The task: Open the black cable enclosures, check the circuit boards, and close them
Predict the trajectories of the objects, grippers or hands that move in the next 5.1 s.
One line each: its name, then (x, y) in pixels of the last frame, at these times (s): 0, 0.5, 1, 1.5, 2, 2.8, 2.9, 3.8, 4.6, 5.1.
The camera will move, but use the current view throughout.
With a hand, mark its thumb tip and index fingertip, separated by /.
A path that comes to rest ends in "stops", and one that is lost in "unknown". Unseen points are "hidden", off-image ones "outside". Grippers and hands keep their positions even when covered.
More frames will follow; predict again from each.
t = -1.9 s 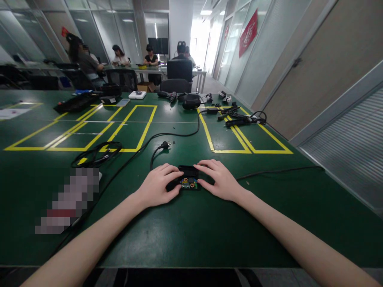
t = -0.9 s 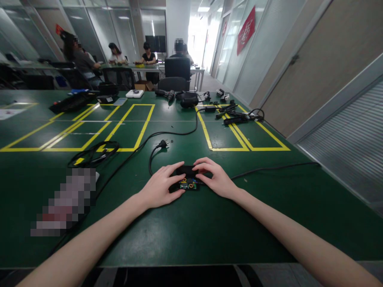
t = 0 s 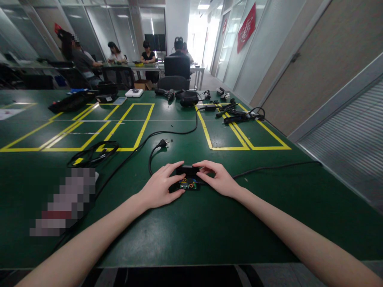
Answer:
black plastic enclosure lid: (189, 171) (189, 175) (188, 180) (188, 176) (188, 178) (189, 180) (190, 181) (191, 183) stops
left hand: (181, 189)/(185, 179) (181, 189)/(186, 173) (181, 188)/(187, 168) (181, 180)/(186, 165) (181, 185)/(183, 179) (186, 187)/(186, 178) (186, 187)/(186, 179) (190, 190)/(191, 180) (189, 191)/(191, 180) (189, 183)/(188, 188)
right hand: (197, 174)/(191, 168) (198, 176)/(192, 168) (199, 178)/(191, 169) (197, 184)/(190, 174) (198, 184)/(189, 179) (192, 187)/(190, 180) (191, 189)/(189, 179) (191, 189)/(188, 181) (192, 191)/(189, 183) (195, 194)/(186, 185)

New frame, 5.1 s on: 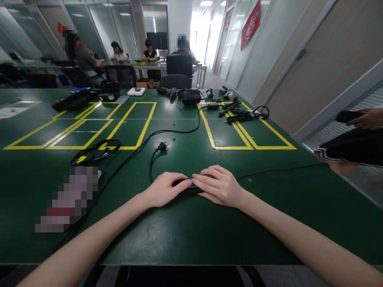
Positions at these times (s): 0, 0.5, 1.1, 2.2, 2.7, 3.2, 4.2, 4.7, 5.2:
black inline enclosure with circuit board and power cable: (191, 187) (191, 186) (189, 184) (261, 143) (263, 142) (262, 143) (262, 146) (266, 144) (257, 146)
black plastic enclosure lid: (191, 185) (191, 184) (190, 182) (261, 141) (263, 140) (262, 142) (261, 141) hidden hidden
left hand: (191, 182)/(190, 187) (194, 192)/(187, 184) (191, 188)/(187, 185) (185, 188)/(192, 182) (186, 189)/(193, 184) (187, 189)/(193, 185) (187, 191)/(193, 187) stops
right hand: (198, 193)/(188, 184) (195, 192)/(190, 184) (196, 201)/(184, 185) (255, 145)/(258, 137) (256, 145)/(261, 137) (257, 146)/(262, 139) (269, 141)/(271, 136) (259, 142)/(269, 137) (246, 148)/(250, 145)

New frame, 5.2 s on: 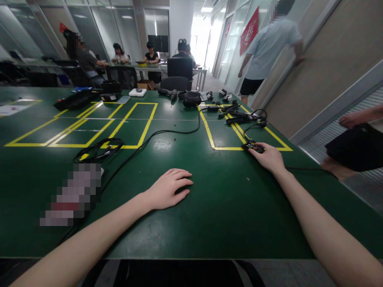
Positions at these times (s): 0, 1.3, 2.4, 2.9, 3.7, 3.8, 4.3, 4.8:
black inline enclosure with circuit board and power cable: (255, 147) (192, 185) (190, 182) (191, 183) (191, 187) stops
left hand: (188, 191)/(193, 187) (192, 195)/(195, 170) (183, 176)/(184, 175) (182, 178)/(182, 182) (182, 185)/(182, 187) (182, 185)/(182, 187) (178, 184)/(181, 185) (177, 186)/(180, 187)
right hand: (244, 150)/(248, 146) (192, 188)/(188, 175) (194, 184)/(188, 175) (202, 182)/(197, 179) (202, 186)/(198, 186) (201, 186)/(198, 185) (202, 186)/(201, 186) (203, 185)/(201, 186)

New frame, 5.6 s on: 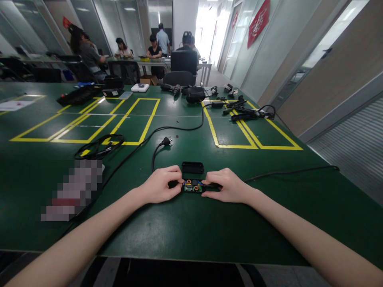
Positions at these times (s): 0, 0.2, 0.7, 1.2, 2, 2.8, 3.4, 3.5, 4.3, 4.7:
left hand: (180, 184)/(180, 189) (180, 185)/(180, 189) (183, 192)/(182, 188) (185, 194)/(183, 187) (185, 195)/(187, 184) stops
right hand: (201, 194)/(207, 190) (201, 194)/(207, 190) (201, 194)/(205, 190) (203, 186)/(203, 185) (203, 178)/(201, 177) (203, 179)/(207, 183) (203, 178)/(208, 184) (203, 179)/(208, 184) (204, 179)/(209, 185) (205, 184)/(208, 189)

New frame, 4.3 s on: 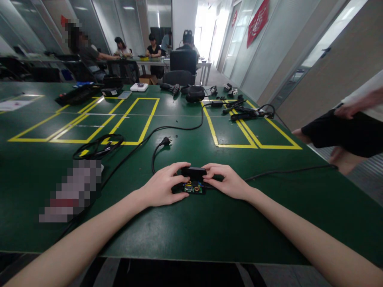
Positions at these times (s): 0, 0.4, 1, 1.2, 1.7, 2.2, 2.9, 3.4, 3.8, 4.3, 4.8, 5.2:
black plastic enclosure lid: (194, 172) (195, 174) (193, 174) (193, 174) (194, 175) (196, 179) (196, 182) (196, 184) stops
left hand: (185, 194)/(187, 184) (186, 193)/(187, 185) (185, 193)/(189, 183) (185, 193)/(189, 183) (186, 193)/(188, 184) (187, 190)/(184, 187) (188, 190)/(195, 180) (184, 191)/(188, 184) (184, 190)/(186, 184) (184, 189)/(187, 185) (194, 193)/(186, 188) (194, 194)/(191, 183)
right hand: (204, 178)/(208, 184) (204, 183)/(208, 189) (204, 180)/(204, 177) (204, 180)/(202, 174) (204, 182)/(200, 176) (205, 183)/(203, 180) (203, 192)/(198, 182) (205, 192)/(195, 183) (203, 191)/(194, 184) (199, 192)/(190, 183) (196, 195)/(191, 184) (196, 194)/(192, 185)

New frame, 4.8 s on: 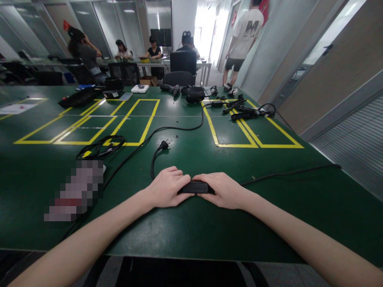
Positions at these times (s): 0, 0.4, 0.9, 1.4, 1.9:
right hand: (197, 195)/(192, 184) (197, 193)/(193, 185) (197, 193)/(193, 182) (204, 186)/(191, 184) (199, 191)/(198, 189)

